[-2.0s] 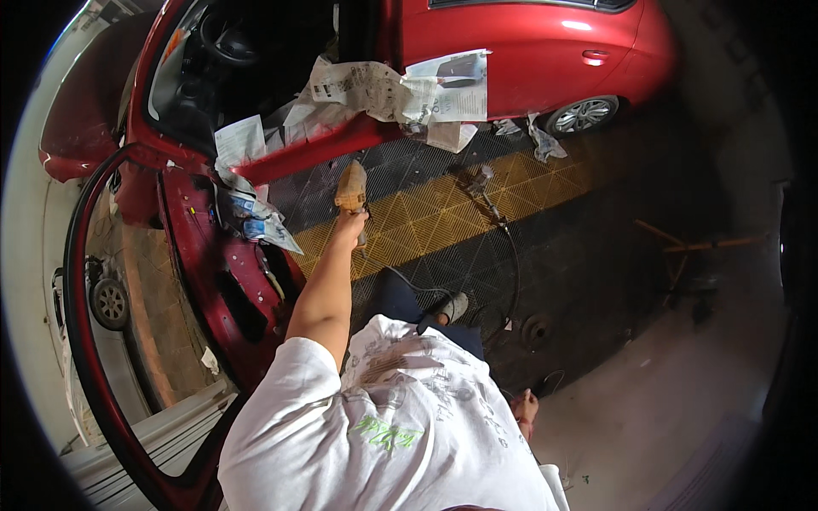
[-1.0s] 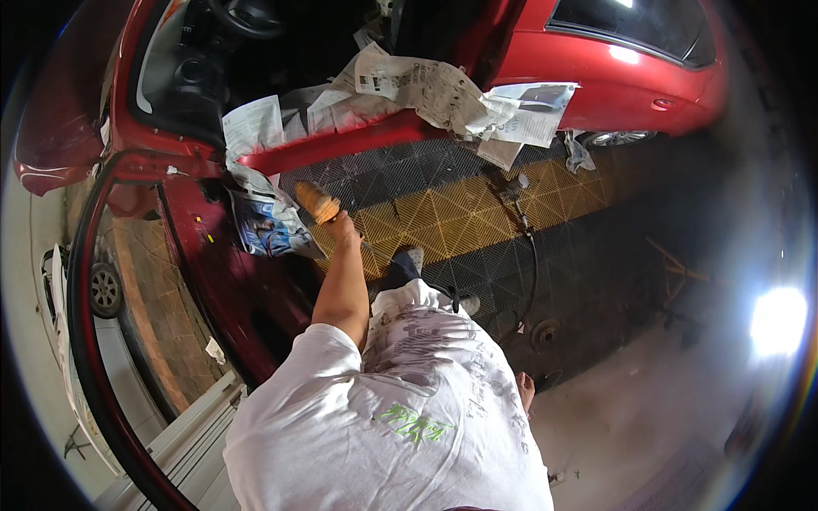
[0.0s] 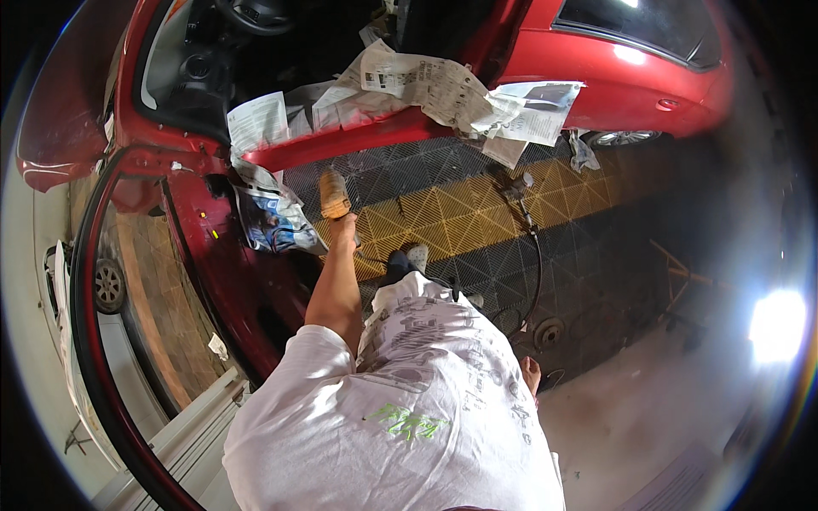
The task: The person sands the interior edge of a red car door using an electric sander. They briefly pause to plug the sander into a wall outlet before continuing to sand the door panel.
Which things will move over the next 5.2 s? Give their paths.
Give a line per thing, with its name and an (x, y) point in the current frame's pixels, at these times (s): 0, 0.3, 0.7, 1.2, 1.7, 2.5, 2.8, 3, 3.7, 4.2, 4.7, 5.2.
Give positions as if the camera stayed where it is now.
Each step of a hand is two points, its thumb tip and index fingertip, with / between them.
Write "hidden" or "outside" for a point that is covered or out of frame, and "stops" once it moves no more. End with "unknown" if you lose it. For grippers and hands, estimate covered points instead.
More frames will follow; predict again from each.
yellow corded power tool (heat gun): (335, 197) (356, 189) (393, 181) (413, 181) (342, 186) (326, 201) (375, 190) (394, 183) (326, 198) (305, 207) (334, 191) (389, 178)
left hand: (354, 216)/(339, 210) (370, 212)/(362, 208) (403, 207)/(394, 199) (421, 209)/(417, 203) (365, 202)/(353, 199) (353, 215)/(341, 213) (392, 213)/(382, 209) (405, 212)/(401, 207) (351, 210)/(334, 209) (330, 214)/(309, 211) (355, 207)/(340, 202) (401, 203)/(394, 198)
right hand: (528, 356)/(526, 356) (521, 364)/(519, 365) (518, 366)/(517, 367) (517, 368)/(516, 369) (519, 362)/(518, 363) (520, 356)/(518, 357) (522, 364)/(520, 365) (515, 364)/(514, 365) (513, 361)/(512, 361) (515, 355)/(514, 356) (516, 359)/(515, 359) (513, 366)/(511, 367)

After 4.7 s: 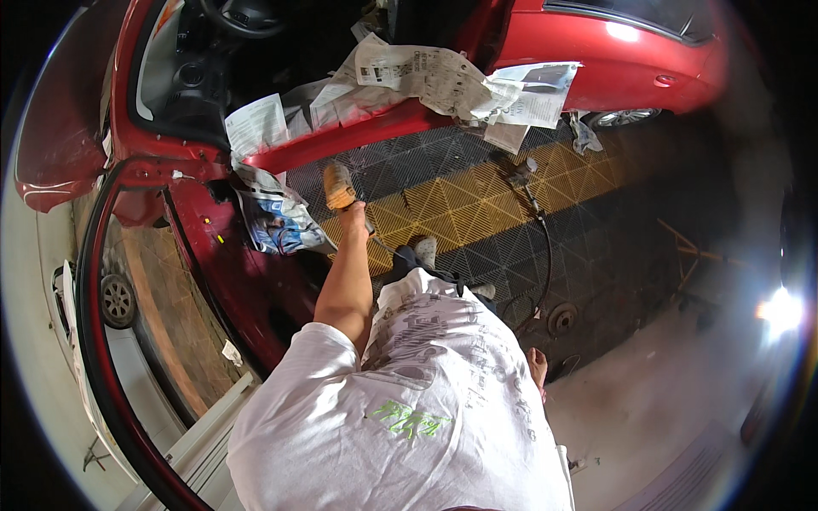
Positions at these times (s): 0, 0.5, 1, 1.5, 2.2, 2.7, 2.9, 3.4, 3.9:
yellow corded power tool (heat gun): (339, 188) (393, 171) (360, 178) (381, 185) (388, 176) (326, 205) (339, 196) (422, 179) (340, 202)
left hand: (362, 203)/(346, 199) (407, 195)/(400, 191) (382, 198)/(370, 194) (388, 202)/(379, 200) (404, 197)/(399, 195) (353, 212)/(340, 213) (362, 209)/(353, 208) (430, 206)/(425, 202) (366, 207)/(363, 211)

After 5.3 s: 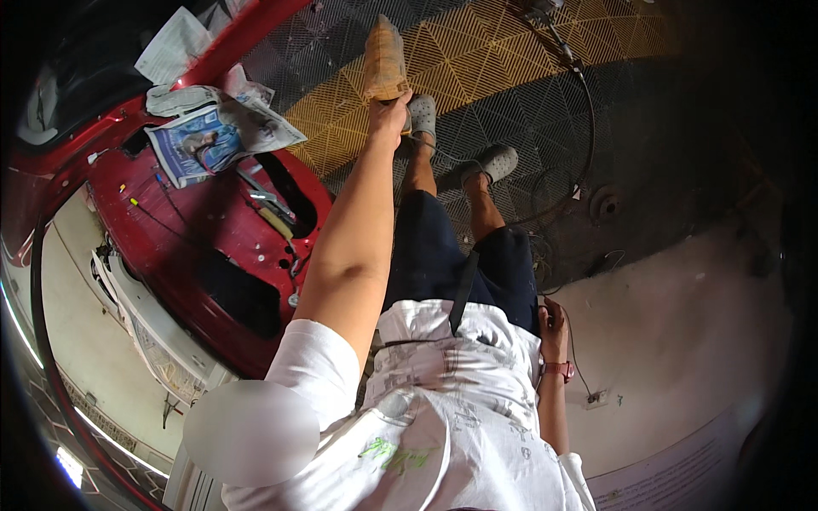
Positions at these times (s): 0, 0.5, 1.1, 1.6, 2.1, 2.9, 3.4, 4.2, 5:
yellow corded power tool (heat gun): (386, 66) (343, 94) (276, 133) (265, 137) (265, 128) (290, 95) (302, 82) (325, 67) (358, 43)
left hand: (405, 93)/(378, 90) (375, 99)/(355, 102) (306, 127)/(302, 128) (297, 128)/(292, 130) (297, 119)/(290, 122) (326, 94)/(310, 97) (343, 85)/(325, 88) (364, 74)/(343, 77) (397, 60)/(370, 58)

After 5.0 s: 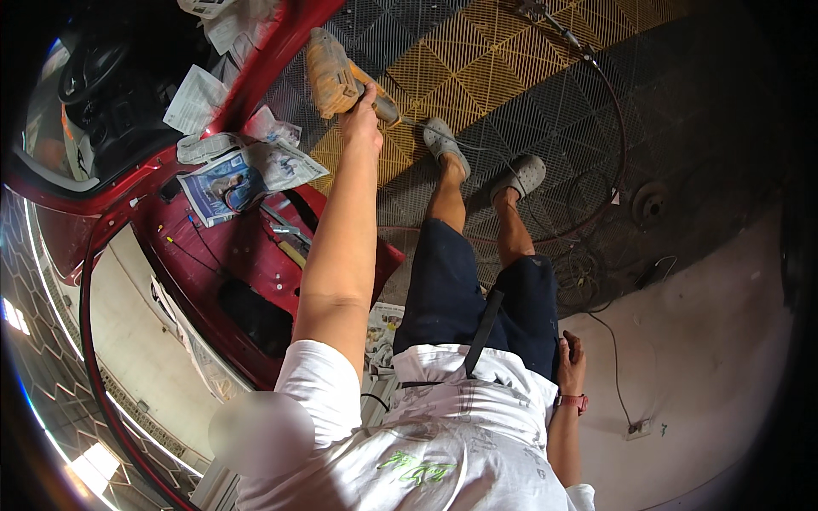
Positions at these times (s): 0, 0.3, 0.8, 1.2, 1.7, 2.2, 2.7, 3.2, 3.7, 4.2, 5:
yellow corded power tool (heat gun): (334, 75) (349, 52) (329, 80) (296, 119) (275, 144) (314, 75) (252, 124) (249, 162) (299, 97) (301, 55) (240, 150)
left hand: (372, 84)/(353, 86) (387, 66)/(371, 61) (362, 89)/(353, 90) (327, 119)/(323, 122) (303, 134)/(294, 136) (334, 93)/(335, 86) (276, 117)/(270, 120) (270, 152)/(263, 155) (320, 108)/(318, 106) (327, 63)/(324, 60) (262, 135)/(255, 140)
right hand: (565, 340)/(566, 334) (564, 336)/(566, 330) (564, 335)/(566, 329) (568, 332)/(569, 325) (560, 324)/(565, 318) (543, 315)/(548, 310) (529, 307)/(535, 304) stops

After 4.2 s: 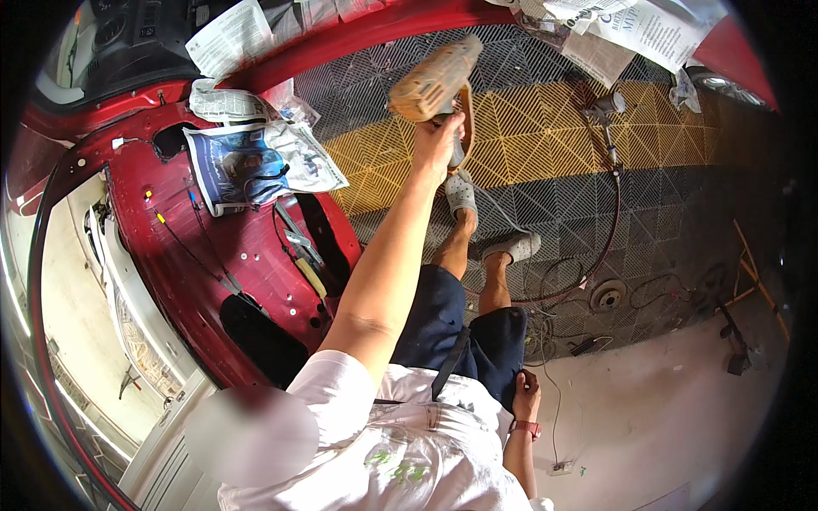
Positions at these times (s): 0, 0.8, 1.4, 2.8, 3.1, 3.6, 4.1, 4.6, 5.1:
yellow corded power tool (heat gun): (435, 84) (289, 139) (301, 124) (295, 144) (302, 145) (430, 106) (431, 91) (421, 91) (417, 79)
left hand: (462, 115)/(455, 106) (324, 135)/(311, 136) (336, 127)/(323, 125) (318, 144)/(316, 146) (328, 140)/(321, 142) (452, 128)/(439, 124) (459, 113)/(441, 111) (447, 112)/(434, 108) (452, 98)/(433, 93)

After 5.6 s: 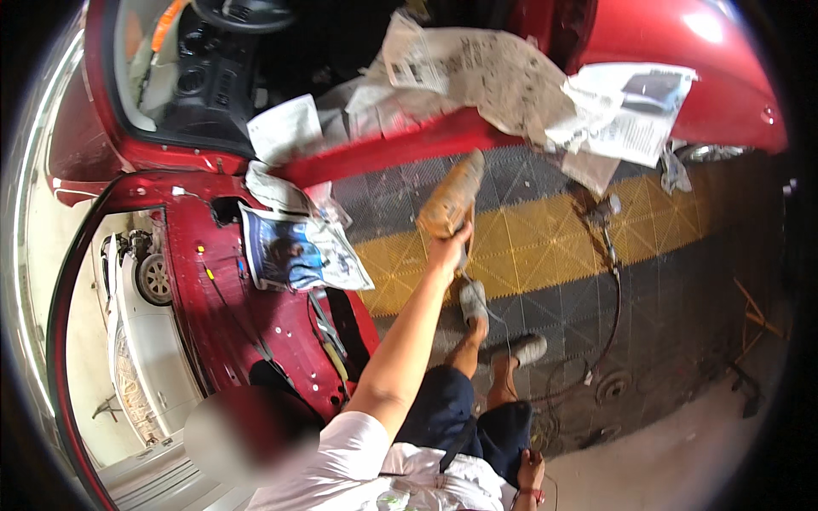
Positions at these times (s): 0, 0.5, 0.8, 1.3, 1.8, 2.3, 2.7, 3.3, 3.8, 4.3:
yellow corded power tool (heat gun): (451, 199) (373, 207) (340, 219) (327, 232) (338, 231) (348, 232) (360, 229) (399, 217) (440, 206) (494, 201)
left hand: (472, 222)/(456, 214) (396, 217)/(388, 215) (362, 226)/(352, 224) (351, 237)/(339, 232) (359, 240)/(348, 233) (367, 238)/(358, 233) (381, 239)/(372, 234) (422, 233)/(410, 227) (463, 225)/(447, 217) (513, 227)/(492, 216)

